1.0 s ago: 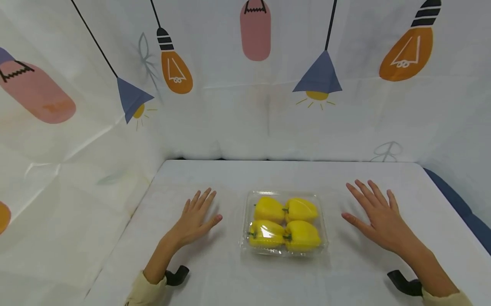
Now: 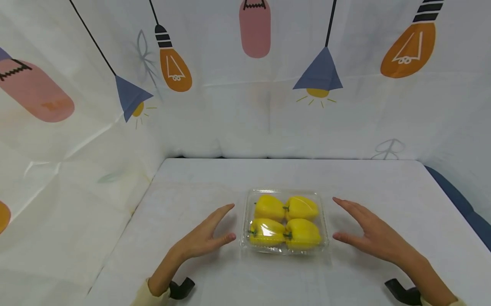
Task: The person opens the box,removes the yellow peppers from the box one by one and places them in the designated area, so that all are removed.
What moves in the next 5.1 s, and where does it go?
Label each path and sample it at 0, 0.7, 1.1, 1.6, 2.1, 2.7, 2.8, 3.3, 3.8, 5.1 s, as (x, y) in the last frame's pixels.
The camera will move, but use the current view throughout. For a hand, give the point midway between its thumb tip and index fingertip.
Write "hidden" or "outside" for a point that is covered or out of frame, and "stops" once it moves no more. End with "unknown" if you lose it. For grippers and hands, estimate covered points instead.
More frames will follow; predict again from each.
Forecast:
left hand: (234, 222) (240, 230) (239, 234) (240, 233) (241, 235) (242, 235) (242, 234) (242, 234) (243, 232) (244, 236)
right hand: (337, 221) (332, 229) (331, 233) (328, 235) stops

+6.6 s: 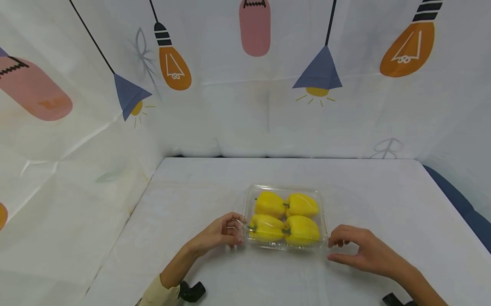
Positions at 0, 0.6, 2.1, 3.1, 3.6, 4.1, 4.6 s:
clear plastic clamshell box: (285, 217) (286, 216) (287, 216) (286, 208) (286, 203) stops
right hand: (334, 258) (331, 259) (339, 242) (340, 182) (333, 179) (325, 184) (323, 185)

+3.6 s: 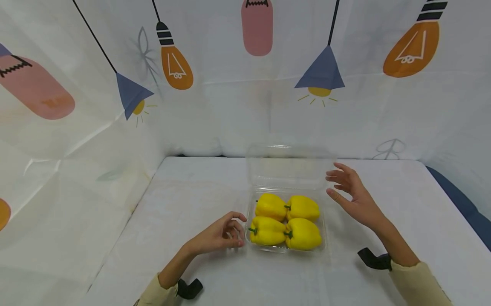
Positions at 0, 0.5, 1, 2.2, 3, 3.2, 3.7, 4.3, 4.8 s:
right hand: (335, 180) (327, 185) (325, 185) (322, 190) (325, 197) (325, 201) (321, 212) (314, 227) (308, 233)

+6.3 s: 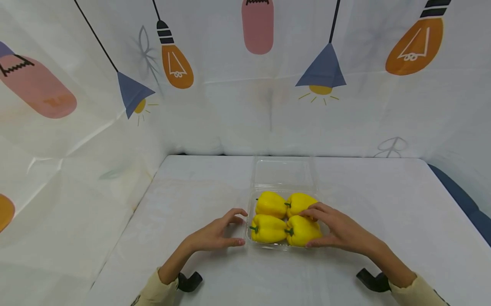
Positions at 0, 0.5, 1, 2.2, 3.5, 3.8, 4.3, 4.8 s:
yellow bell pepper: (304, 230) (305, 229) (310, 220) (338, 199) (344, 204) (345, 205) stops
right hand: (305, 234) (309, 231) (318, 222) (346, 202) (351, 201) (353, 202) (356, 201) (358, 200)

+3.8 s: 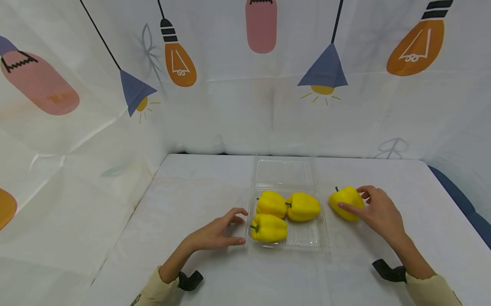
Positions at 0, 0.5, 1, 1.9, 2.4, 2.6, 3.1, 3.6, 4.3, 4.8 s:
right hand: (354, 202) (357, 200) (359, 200) (336, 202) (316, 211) (311, 213) (298, 221) (293, 227) (281, 231) (277, 232)

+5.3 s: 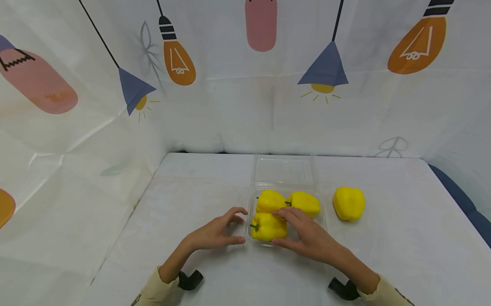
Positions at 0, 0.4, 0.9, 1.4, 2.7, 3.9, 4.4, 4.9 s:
yellow bell pepper: (269, 227) (269, 227) (269, 227) (269, 227) (270, 226) (278, 222) (289, 219) (304, 210)
right hand: (274, 233) (273, 233) (272, 232) (272, 232) (272, 231) (284, 226) (296, 222) (311, 214)

